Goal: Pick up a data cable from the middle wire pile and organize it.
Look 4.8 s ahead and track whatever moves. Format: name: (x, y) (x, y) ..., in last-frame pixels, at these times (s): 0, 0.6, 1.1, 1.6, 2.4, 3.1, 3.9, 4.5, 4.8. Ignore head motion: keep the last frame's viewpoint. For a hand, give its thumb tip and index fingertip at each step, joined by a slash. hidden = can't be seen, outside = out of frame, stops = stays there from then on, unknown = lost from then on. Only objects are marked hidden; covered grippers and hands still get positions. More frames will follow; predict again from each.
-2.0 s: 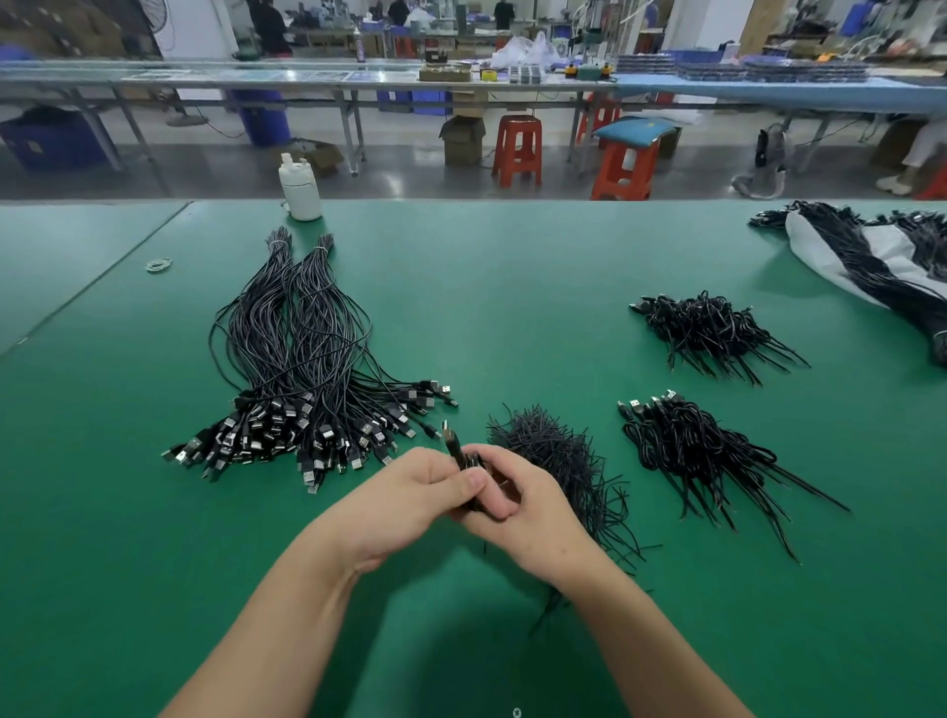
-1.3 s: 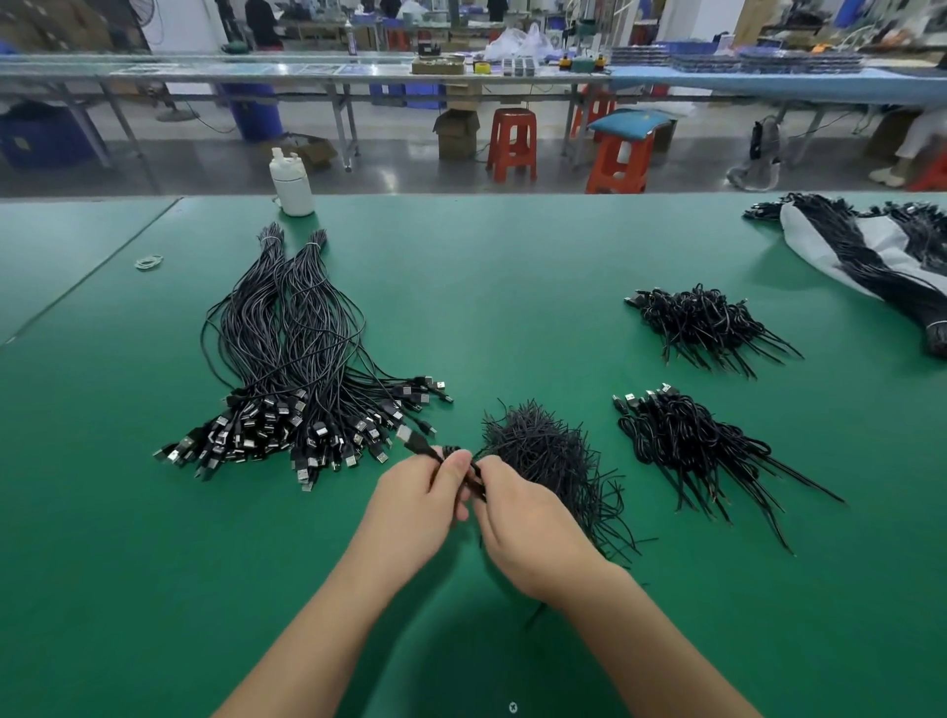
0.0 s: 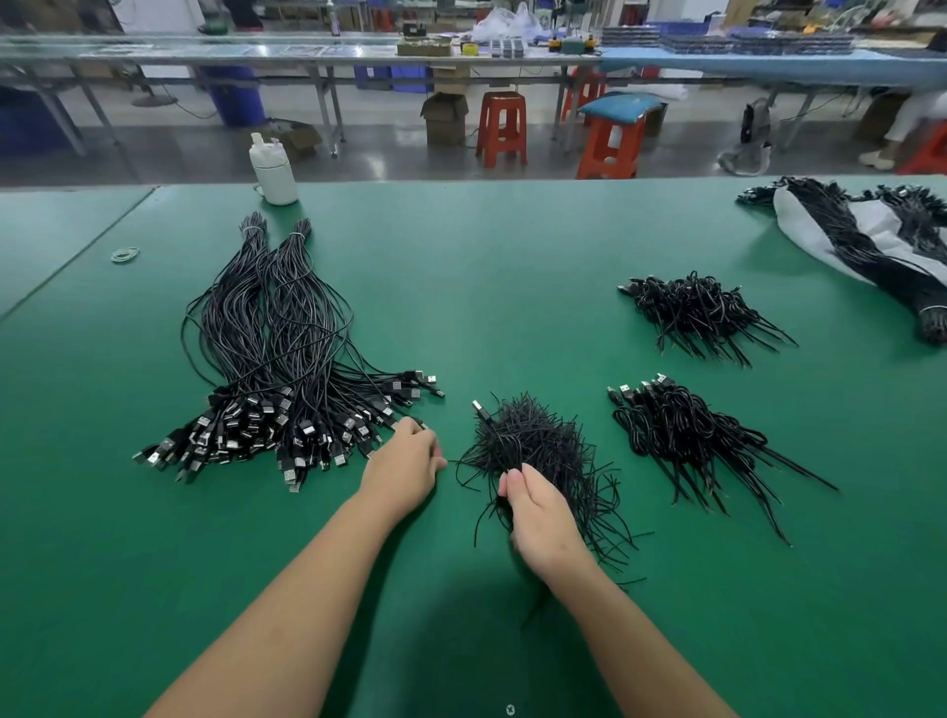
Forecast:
black USB data cable: (502, 463) (504, 458) (480, 466) (492, 466) (468, 485) (467, 482) (480, 485) (456, 457) (473, 497)
black twist tie: (448, 462) (449, 461) (457, 472) (491, 472) (472, 488) hidden hidden (451, 457) (467, 486)
left hand: (441, 453)/(431, 457) (433, 465)/(438, 458) (468, 471)/(474, 488) (476, 480)/(474, 487) (470, 476)/(469, 487) (485, 478)/(476, 466) (471, 505)/(473, 503) (442, 453)/(440, 459) (466, 490)/(457, 489)
right hand: (512, 472)/(504, 502) (509, 467)/(506, 502) (485, 481)/(474, 508) (497, 471)/(499, 505) (467, 498)/(476, 503) (478, 497)/(485, 509) (478, 496)/(484, 504) (497, 491)/(464, 445) (483, 483)/(468, 453)

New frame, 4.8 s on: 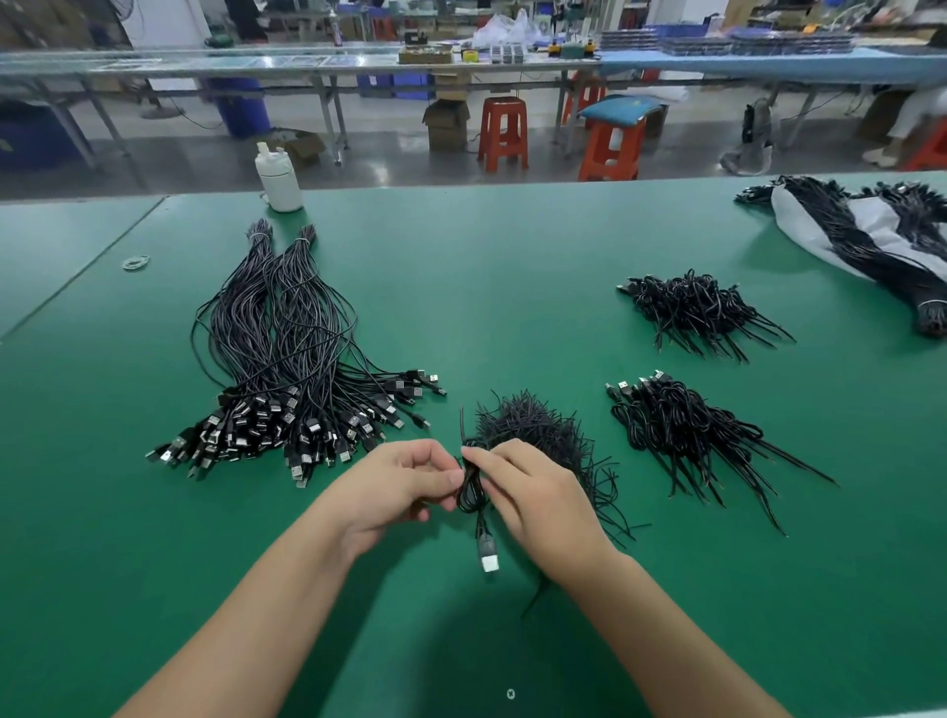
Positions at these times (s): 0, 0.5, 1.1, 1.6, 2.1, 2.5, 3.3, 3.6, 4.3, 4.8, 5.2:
black USB data cable: (472, 487) (480, 465) (480, 452) (490, 475) (485, 465) (488, 474) (627, 387) (634, 404) hidden hidden hidden
black twist tie: (466, 477) (476, 459) (467, 460) (481, 459) (469, 453) hidden hidden hidden hidden hidden hidden
left hand: (466, 481)/(457, 480) (464, 460)/(463, 463) (455, 462)/(453, 468) (468, 460)/(464, 466) (461, 452)/(456, 462) (440, 478)/(469, 476) (400, 475)/(404, 464) (398, 476)/(404, 469) (406, 473)/(406, 448) (409, 473)/(433, 425) (395, 428)/(413, 422)
right hand: (482, 474)/(468, 446) (482, 454)/(481, 485) (477, 467)/(465, 456) (485, 441)/(485, 441) (484, 477)/(463, 455) (486, 450)/(469, 471) (634, 385)/(647, 406) (641, 404)/(648, 406) (604, 444)/(598, 436) (604, 451)/(598, 448) (605, 449)/(596, 449)

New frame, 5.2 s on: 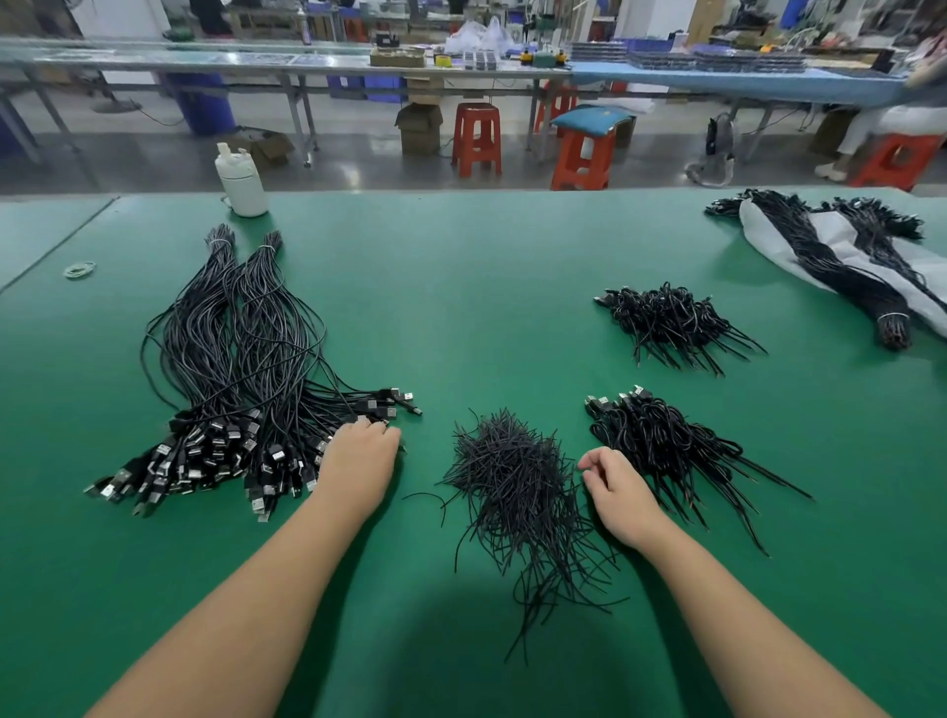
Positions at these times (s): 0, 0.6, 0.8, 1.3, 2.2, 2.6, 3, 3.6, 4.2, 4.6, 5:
black USB data cable: (388, 429) (392, 503) (473, 475) (455, 451) (398, 505) (399, 487) (384, 518) (346, 430) (391, 471) (377, 436) (393, 449)
left hand: (367, 453)/(387, 446) (502, 517)/(491, 528) (500, 477)/(501, 475) (467, 440)/(509, 431) (441, 485)/(463, 561) (391, 461)/(422, 457) (385, 435)/(412, 481) (303, 380)/(353, 372) (400, 485)/(409, 520) (367, 417)/(405, 416) (368, 402)/(414, 396)
right hand: (588, 471)/(578, 470) (588, 458)/(586, 454) (526, 440)/(484, 465) (467, 465)/(459, 508) (436, 478)/(438, 541) (414, 481)/(423, 526) (432, 467)/(438, 517) (411, 485)/(416, 528) (415, 434)/(413, 480) (422, 441)/(428, 481) (418, 474)/(421, 512)

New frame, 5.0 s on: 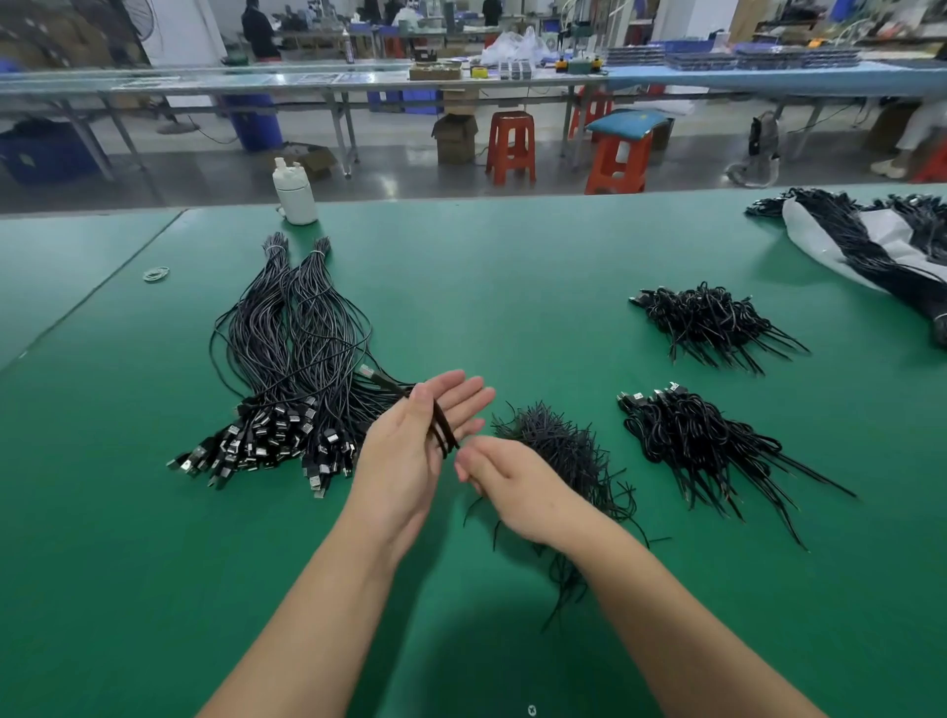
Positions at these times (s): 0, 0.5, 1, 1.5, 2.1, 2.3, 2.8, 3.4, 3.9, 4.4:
black USB data cable: (441, 426) (465, 451) (474, 483) (486, 451) (483, 472) (477, 460) (534, 450) (527, 460) (505, 464) (514, 480)
black twist tie: hidden hidden hidden hidden hidden hidden (482, 500) (458, 464) (488, 481) (492, 483)
left hand: (421, 382)/(460, 379) (465, 407)/(490, 425) (492, 455)/(515, 497) (473, 434)/(490, 461) (480, 452)/(474, 464) (485, 451)/(479, 467) (488, 503)/(470, 502) (444, 464)/(442, 463) (494, 475)/(505, 472) (488, 480)/(508, 489)
right hand: (463, 451)/(466, 484) (449, 485)/(448, 444) (458, 517)/(473, 501) (485, 466)/(489, 450) (469, 489)/(454, 467) (483, 478)/(473, 496) (534, 454)/(531, 484) (526, 466)/(514, 482) (509, 474)/(493, 469) (509, 482)/(508, 514)

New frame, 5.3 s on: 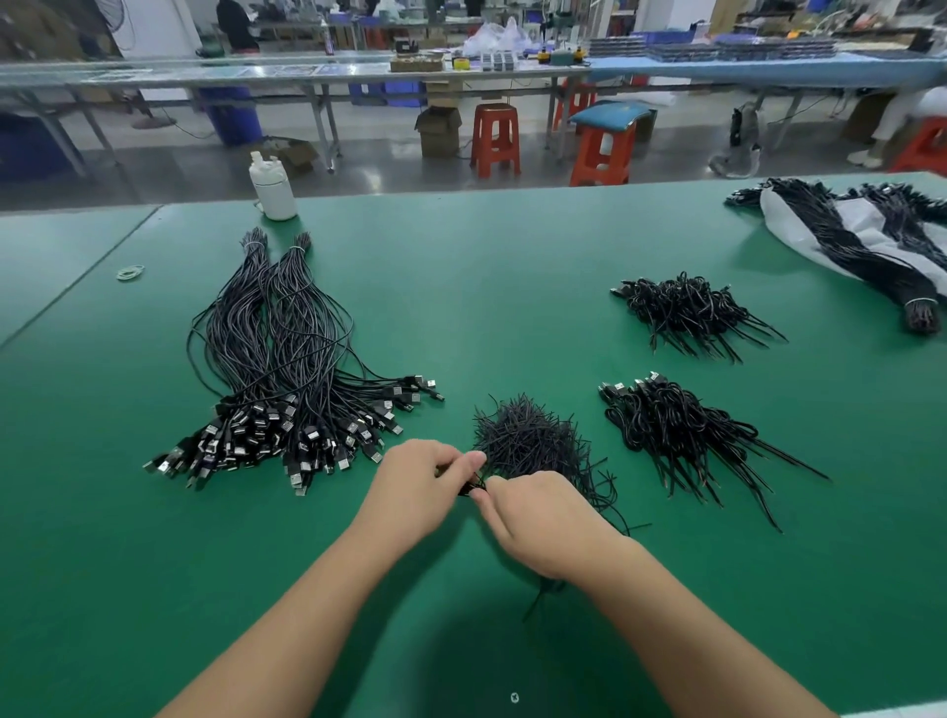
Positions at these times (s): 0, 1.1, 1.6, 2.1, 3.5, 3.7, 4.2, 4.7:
black USB data cable: (475, 483) (469, 462) (476, 470) (482, 467) (487, 452) (483, 446) (498, 463) (632, 390)
black twist tie: (479, 478) (460, 463) (468, 461) (478, 459) (470, 440) (477, 440) hidden hidden
left hand: (483, 454)/(469, 483) (457, 462)/(455, 468) (467, 464)/(462, 467) (469, 453)/(466, 460) (457, 436)/(462, 446) (461, 436)/(467, 442) (457, 445)/(480, 446) (418, 480)/(416, 454)
right hand: (472, 491)/(498, 509) (495, 471)/(475, 453) (491, 460)/(470, 444) (482, 453)/(476, 419) (489, 461)/(462, 440) (483, 439)/(474, 463) (490, 444)/(481, 477) (630, 393)/(640, 421)

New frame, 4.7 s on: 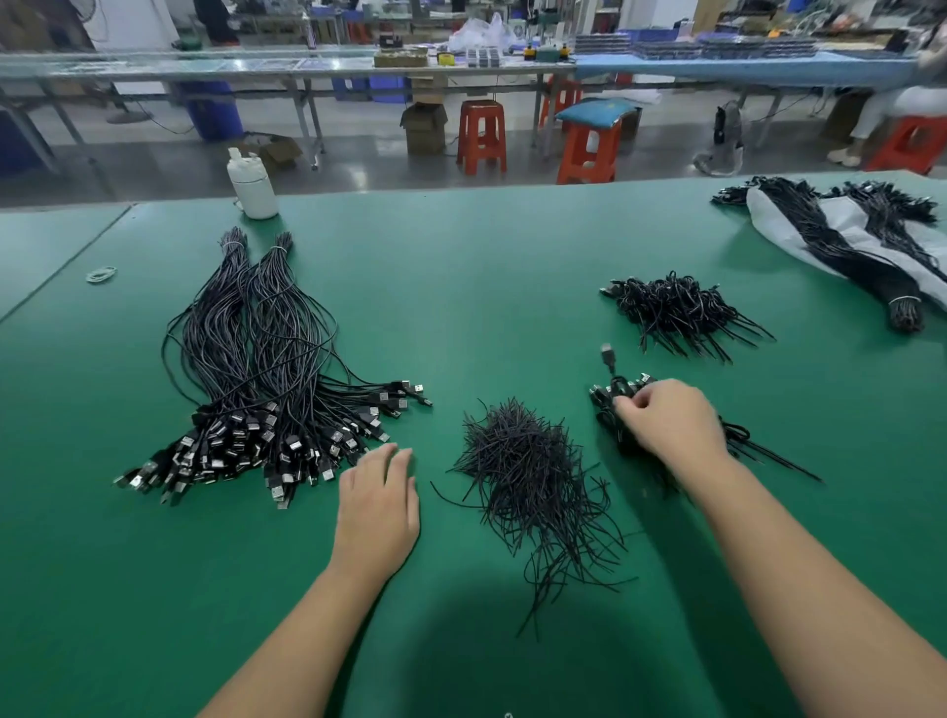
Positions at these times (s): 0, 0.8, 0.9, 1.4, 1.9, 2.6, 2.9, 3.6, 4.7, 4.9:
black USB data cable: hidden hidden hidden hidden hidden (390, 402) (428, 461) (470, 414) (420, 487) (420, 464)
left hand: (406, 489)/(404, 462) (404, 493)/(406, 483) (404, 491)/(404, 489) (402, 480)/(405, 481) (392, 388)/(392, 362) (399, 398)/(402, 397) (490, 501)/(492, 498) (430, 380)/(447, 374) (431, 508)/(396, 555) (408, 438)/(416, 468)
right hand: (623, 398)/(633, 426) (620, 403)/(628, 408) (589, 419)/(590, 424) (583, 448)/(575, 443) (582, 443)/(579, 436) (586, 423)/(578, 419) (592, 417)/(580, 426) (476, 426)/(470, 462) (426, 480)/(438, 518) (438, 468)/(432, 500)

